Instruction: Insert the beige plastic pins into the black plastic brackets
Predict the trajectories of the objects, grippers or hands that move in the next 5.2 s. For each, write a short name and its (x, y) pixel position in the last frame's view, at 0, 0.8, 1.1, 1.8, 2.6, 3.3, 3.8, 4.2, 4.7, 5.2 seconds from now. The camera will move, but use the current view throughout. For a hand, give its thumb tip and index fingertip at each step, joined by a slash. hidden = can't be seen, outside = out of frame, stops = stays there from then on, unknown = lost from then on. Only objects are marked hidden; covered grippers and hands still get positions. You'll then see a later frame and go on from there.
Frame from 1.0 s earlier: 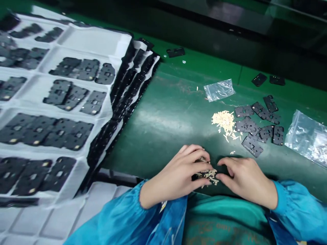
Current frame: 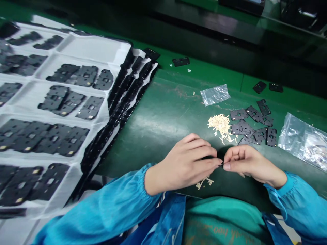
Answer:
small beige pin: (223, 164) (228, 148) (231, 144) (230, 143) (230, 144) (230, 142) (232, 138) (232, 136) (231, 139) (231, 135)
left hand: (218, 163)/(221, 164) (224, 148)/(227, 155) (226, 148)/(232, 147) (225, 140)/(227, 142) (227, 141)/(228, 147) (228, 144)/(231, 150) (227, 140)/(230, 139) (226, 138)/(231, 142) stops
right hand: (221, 170)/(225, 168) (229, 150)/(228, 154) (233, 150)/(230, 154) (234, 149)/(231, 153) (233, 148)/(230, 151) (233, 146)/(230, 151) (234, 141)/(232, 145) (235, 138)/(234, 136) (235, 140)/(233, 144) (236, 136)/(232, 141)

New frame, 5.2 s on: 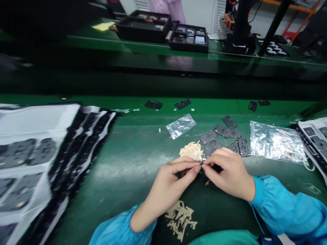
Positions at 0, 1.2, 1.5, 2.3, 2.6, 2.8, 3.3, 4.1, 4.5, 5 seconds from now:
black plastic bracket: hidden (218, 150) (208, 171) (190, 162) stops
small beige pin: (202, 163) (222, 121) (205, 139) (209, 164) (208, 164) (208, 164) (210, 166) (210, 164) (210, 165) (210, 159)
left hand: (200, 168)/(205, 172) (210, 172)/(213, 160) (208, 175)/(212, 151) (198, 163)/(194, 142) (198, 164)/(193, 142) (199, 165)/(193, 143) (199, 165)/(194, 144) (200, 165)/(195, 144) (201, 165)/(197, 144) (198, 164)/(195, 143)
right hand: (206, 164)/(205, 169) (221, 142)/(221, 123) (212, 160)/(207, 139) (215, 162)/(215, 168) (214, 162)/(215, 170) (214, 162)/(215, 172) (214, 165)/(211, 169) (215, 167)/(213, 170) (215, 168)/(213, 171) (210, 158)/(215, 163)

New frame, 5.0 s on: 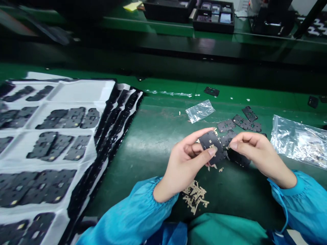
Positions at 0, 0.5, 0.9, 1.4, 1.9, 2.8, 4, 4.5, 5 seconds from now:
black plastic bracket: (213, 147) (215, 149) (224, 156) (232, 151) (245, 98) (290, 94) stops
small beige pin: hidden hidden hidden hidden hidden (209, 187) (215, 183) (213, 165) (216, 167)
left hand: (216, 149)/(213, 129) (218, 152)/(216, 131) (218, 155)/(220, 135) (224, 150)/(223, 135) (202, 137)/(195, 118) (206, 195)/(206, 188) (210, 186)/(214, 192) (208, 170)/(213, 174) (210, 172)/(214, 178)
right hand: (228, 145)/(232, 151) (224, 165)/(225, 164) (224, 163)/(227, 173) (220, 160)/(230, 167) (238, 112)/(241, 123) (212, 187)/(214, 187) (215, 183)/(219, 185) (216, 169)/(217, 170) (221, 163)/(221, 171)

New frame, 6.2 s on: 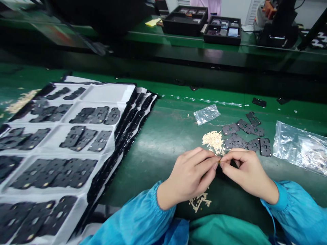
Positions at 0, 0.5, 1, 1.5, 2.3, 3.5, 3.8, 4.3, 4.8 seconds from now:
small beige pin: (219, 161) (221, 162) (223, 156) (226, 154) (225, 158) (225, 153) (224, 154) (224, 155) (241, 139)
left hand: (215, 164)/(221, 161) (214, 153)/(213, 156) (218, 160)/(221, 161) (219, 159)/(222, 157) (218, 160)/(222, 158) (218, 153)/(220, 156) (219, 155)/(222, 159) (220, 156)/(224, 156) (232, 158)/(237, 156)
right hand: (224, 164)/(221, 168) (229, 166)/(225, 171) (224, 160)/(226, 163) (228, 155)/(227, 158) (226, 161)/(227, 163) (224, 160)/(225, 152) (224, 159)/(225, 156) (226, 156)/(229, 161) (228, 180)/(232, 182)

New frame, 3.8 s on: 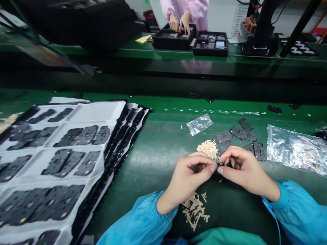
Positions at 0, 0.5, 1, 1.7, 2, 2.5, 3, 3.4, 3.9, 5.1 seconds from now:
black plastic bracket: hidden hidden hidden (234, 149) (227, 147) (209, 150) (213, 154) stops
small beige pin: (218, 164) (219, 165) (233, 147) (252, 123) (230, 132) (225, 151) (223, 161) stops
left hand: (214, 166)/(217, 170) (215, 166)/(218, 167) (226, 168)/(231, 166) (226, 105)/(229, 105) (213, 144)/(227, 149) (212, 150)/(210, 157) (213, 155)/(215, 145) (214, 158)/(215, 147) (214, 159)/(216, 148) (214, 157)/(218, 149)
right hand: (219, 170)/(220, 167) (221, 166)/(224, 170) (223, 192)/(227, 194) (254, 126)/(253, 126) (232, 150)/(228, 134) (227, 154)/(228, 151) (228, 161)/(230, 169) (226, 162)/(229, 171) (226, 162)/(228, 171) (224, 164)/(227, 168)

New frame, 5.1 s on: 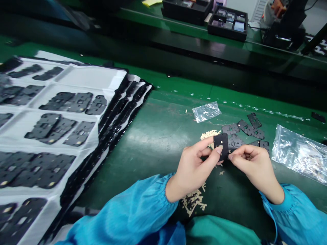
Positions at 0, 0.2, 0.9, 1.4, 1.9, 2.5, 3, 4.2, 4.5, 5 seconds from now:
black plastic bracket: (221, 147) (221, 147) (221, 148) (220, 147) (222, 146) (224, 148) (224, 149) (234, 161) (225, 158) (227, 156)
left hand: (221, 149)/(225, 141) (221, 149)/(225, 140) (222, 149)/(225, 139) (219, 148)/(223, 137) (223, 146)/(225, 138) (228, 148)/(225, 146) (228, 148)/(221, 151) (227, 165)/(235, 165) (211, 160)/(229, 142) (217, 161)/(228, 146)
right hand: (230, 158)/(231, 162) (229, 158)/(231, 163) (228, 157)/(232, 163) (227, 156)/(230, 160) (230, 154)/(234, 168) (229, 157)/(228, 164) (223, 161)/(228, 160) (238, 162)/(234, 159) (226, 171)/(228, 165) (230, 161)/(235, 167)

